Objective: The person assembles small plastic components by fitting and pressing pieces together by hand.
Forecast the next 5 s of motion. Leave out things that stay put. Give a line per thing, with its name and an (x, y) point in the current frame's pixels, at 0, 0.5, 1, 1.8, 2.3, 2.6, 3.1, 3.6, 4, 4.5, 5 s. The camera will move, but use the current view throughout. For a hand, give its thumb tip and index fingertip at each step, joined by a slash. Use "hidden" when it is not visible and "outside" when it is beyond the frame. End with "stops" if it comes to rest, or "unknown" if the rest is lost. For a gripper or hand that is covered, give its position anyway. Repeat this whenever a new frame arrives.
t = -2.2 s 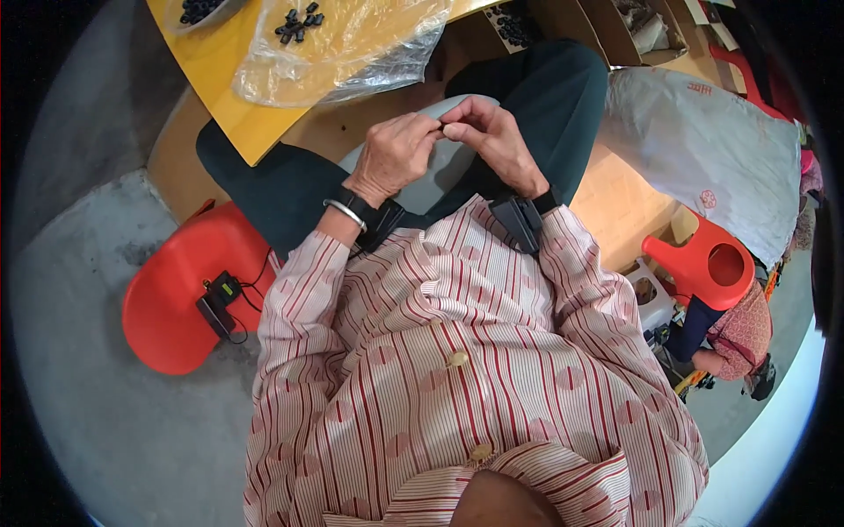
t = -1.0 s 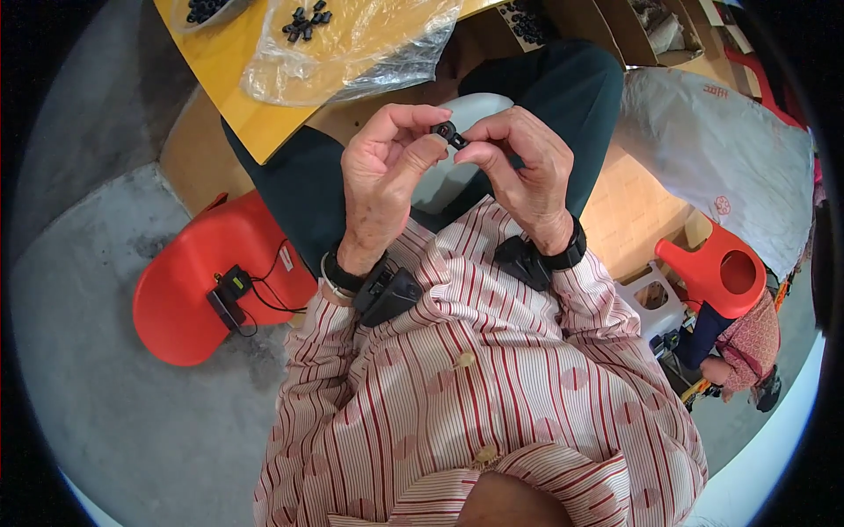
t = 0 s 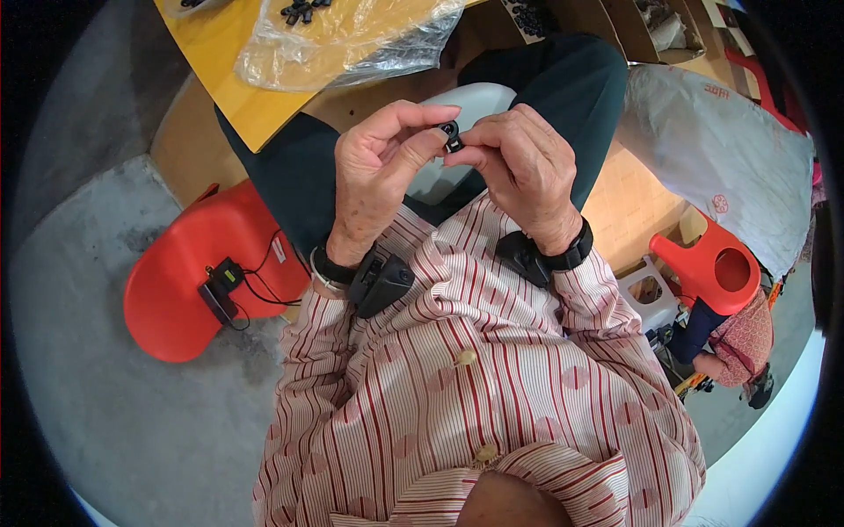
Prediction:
round black plastic shell: (448, 129) (451, 133) (447, 137) (448, 140) (447, 153) (444, 154) (446, 164) (447, 157) (457, 165) (439, 160) (442, 142)
small black plastic insert: (455, 145) (454, 149) (448, 153) (448, 159) (450, 169) (448, 175) (448, 181) (451, 172) (449, 168) (446, 164) (444, 159)
left hand: (436, 134)/(447, 112) (438, 140)/(450, 115) (431, 138)/(437, 113) (438, 146)/(446, 126) (443, 159)/(448, 139) (437, 163)/(423, 121) (438, 169)/(435, 123) (424, 148)/(438, 122) (430, 185)/(456, 152) (435, 163)/(441, 144) (436, 155)/(441, 141)
right hand: (453, 159)/(476, 140) (449, 162)/(477, 127) (446, 176)/(450, 123) (450, 176)/(466, 133) (447, 185)/(452, 134) (444, 188)/(436, 134) (439, 195)/(433, 149) (436, 190)/(441, 147) (444, 185)/(438, 151) (463, 144)/(427, 169) (479, 131)/(462, 116)

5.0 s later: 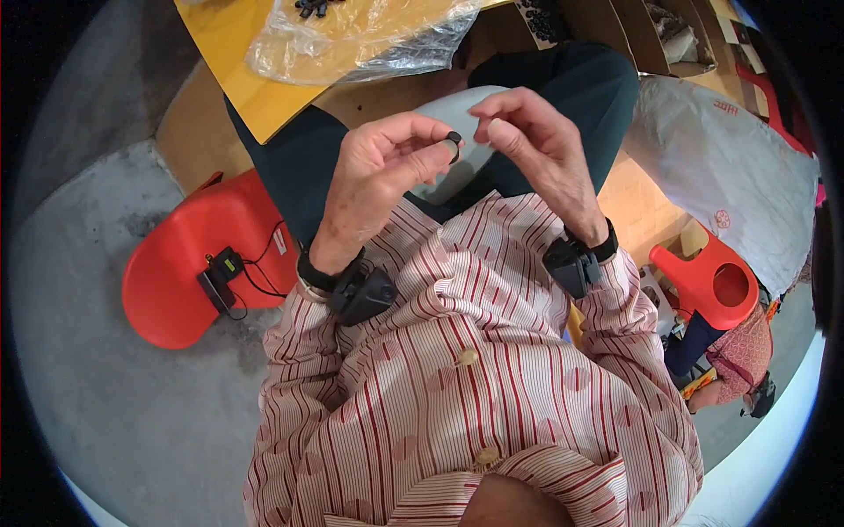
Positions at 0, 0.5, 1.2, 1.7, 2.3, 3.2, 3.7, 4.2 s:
round black plastic shell: (452, 140) (487, 176) (481, 228) (490, 218) (485, 216) (456, 192) (445, 178) (443, 178)
small black plastic insert: (454, 157) (500, 155) (503, 207) (505, 192) (499, 191) (463, 173) (448, 161) hidden
left hand: (446, 152)/(451, 138) (485, 175)/(487, 159) (466, 239)/(471, 198) (474, 213)/(482, 200) (475, 203)/(473, 212) (443, 186)/(448, 192) (427, 168)/(431, 170) (416, 164)/(431, 162)
right hand: (489, 131)/(474, 116) (507, 159)/(497, 142) (509, 214)/(506, 184) (502, 184)/(518, 177) (502, 182)/(522, 178) (471, 198)/(476, 169) (454, 195)/(458, 153) (456, 194)/(454, 168)

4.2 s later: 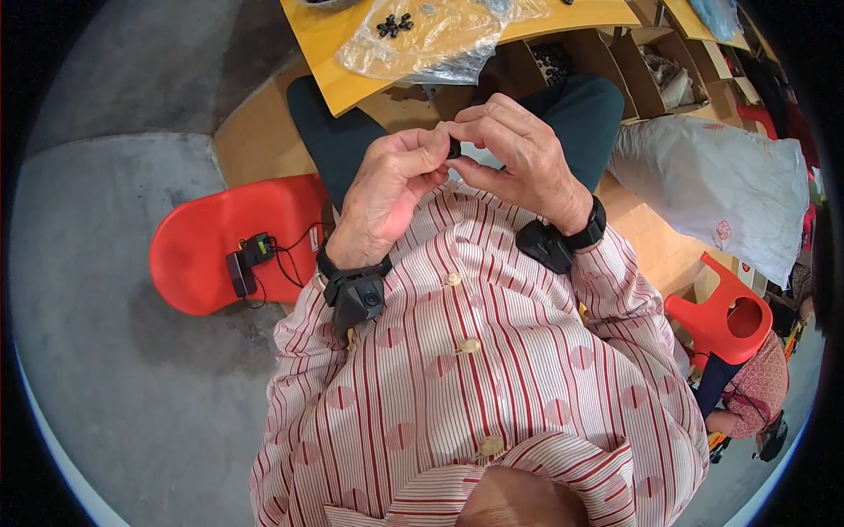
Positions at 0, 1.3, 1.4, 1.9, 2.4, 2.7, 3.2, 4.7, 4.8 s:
round black plastic shell: (452, 149) (453, 148) (456, 153) (465, 166) (452, 161) (450, 163) (448, 164) (415, 131) (412, 133)
left hand: (433, 138)/(445, 144) (442, 145)/(450, 143) (446, 152)/(453, 151) (458, 166)/(458, 162) (440, 159)/(440, 152) (438, 162)/(439, 156) (430, 145)/(435, 142) (397, 122)/(406, 122) (399, 124)/(411, 125)
right hand: (462, 163)/(457, 131) (448, 167)/(462, 133) (448, 168)/(467, 137) (459, 180)/(474, 153) (443, 181)/(464, 150) (440, 184)/(460, 155) (439, 182)/(461, 151) (503, 129)/(492, 109) (499, 133)/(490, 113)

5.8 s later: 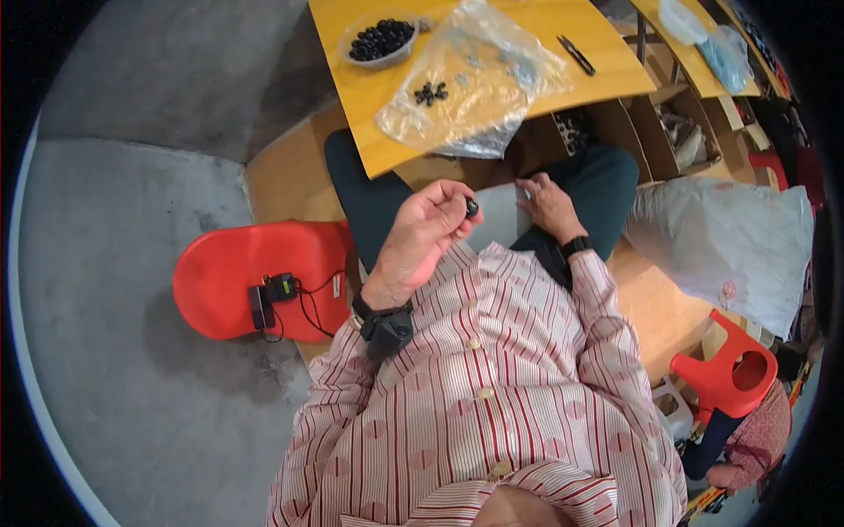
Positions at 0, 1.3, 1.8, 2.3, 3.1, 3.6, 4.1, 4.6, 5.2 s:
round black plastic shell: (471, 207) (411, 148) (404, 149) (400, 148) (402, 144) (403, 145) (425, 137) (465, 134) (489, 137)
small black plastic insert: (442, 96) (442, 96) (442, 96) (442, 96) (442, 96) (447, 101) (469, 107) (496, 113) (504, 119)
left hand: (457, 198)/(469, 196) (400, 146)/(417, 145) (392, 147)/(408, 148) (389, 148)/(405, 145) (388, 143)/(406, 142) (390, 144)/(408, 141) (412, 137)/(428, 132) (454, 131)/(470, 132) (477, 137)/(487, 132)
right hand: (523, 204)/(521, 182) (586, 198)/(586, 196) (588, 199)/(587, 197) (586, 198)/(586, 196) (461, 115)/(459, 100) (443, 109)/(448, 98) (473, 112)/(470, 107) (510, 103)/(495, 117) (520, 115)/(510, 123)

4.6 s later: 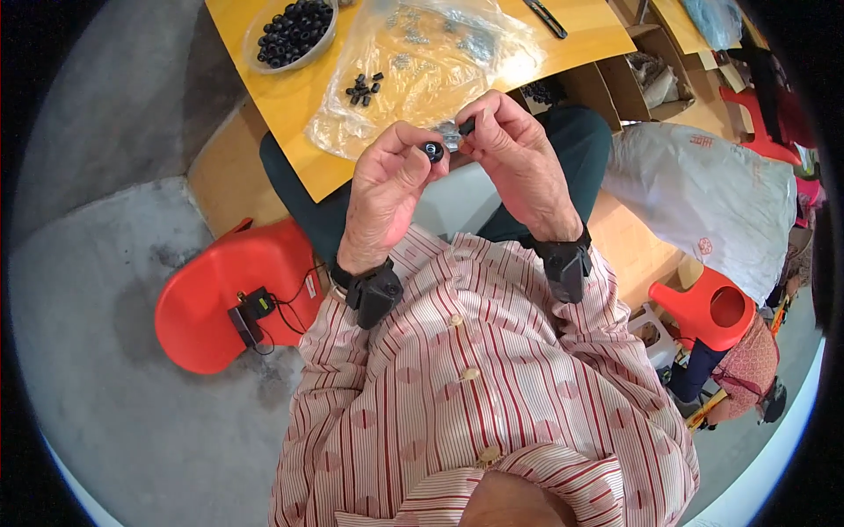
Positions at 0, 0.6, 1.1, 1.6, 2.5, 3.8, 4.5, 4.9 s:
round black plastic shell: (433, 152) (461, 156) (469, 156) (469, 155) (471, 158) (476, 175) (478, 194) (478, 203)
small black plastic insert: (467, 126) (480, 142) (488, 147) (488, 153) (489, 155) (489, 183) (491, 199) (491, 207)
left hand: (420, 154)/(436, 144) (448, 163)/(456, 145) (461, 165)/(465, 146) (466, 165)/(468, 145) (470, 165)/(471, 141) (473, 182)/(469, 166) (479, 200)/(468, 184) (485, 208)/(469, 192)
right hand: (482, 113)/(465, 127) (497, 135)/(484, 139) (496, 146)/(492, 140) (497, 153)/(494, 145) (500, 153)/(494, 149) (484, 196)/(493, 179) (486, 199)/(491, 190) (490, 211)/(491, 193)

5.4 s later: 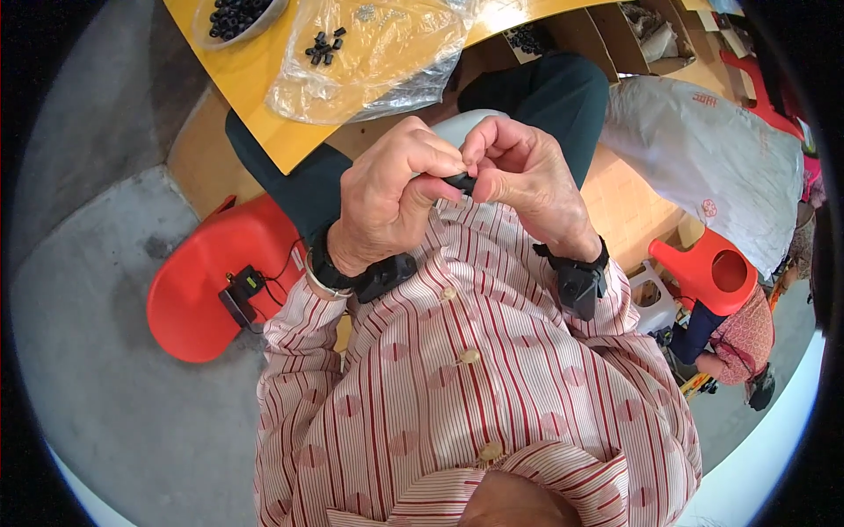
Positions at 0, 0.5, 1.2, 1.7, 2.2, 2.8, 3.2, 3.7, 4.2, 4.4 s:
round black plastic shell: (458, 182) (457, 181) (444, 157) (437, 149) (437, 133) (443, 138) (445, 138) (462, 140) stops
small black plastic insert: (471, 186) (469, 183) hidden hidden (447, 134) (454, 136) (465, 136) (479, 135) stops
left hand: (470, 187)/(452, 167) (471, 189)/(451, 162) (453, 160)/(444, 145) (434, 157)/(443, 139) (428, 141)/(432, 122) (442, 147)/(443, 130) (446, 153)/(447, 132) (454, 154)/(458, 128) stops
right hand: (475, 198)/(467, 159) (471, 189)/(437, 178) (468, 150)/(447, 157) (459, 142)/(441, 154) (480, 105)/(442, 141) (454, 136)/(441, 136) (462, 144)/(461, 127) (480, 136)/(478, 121) (486, 138)/(486, 124) (486, 141)/(486, 127)

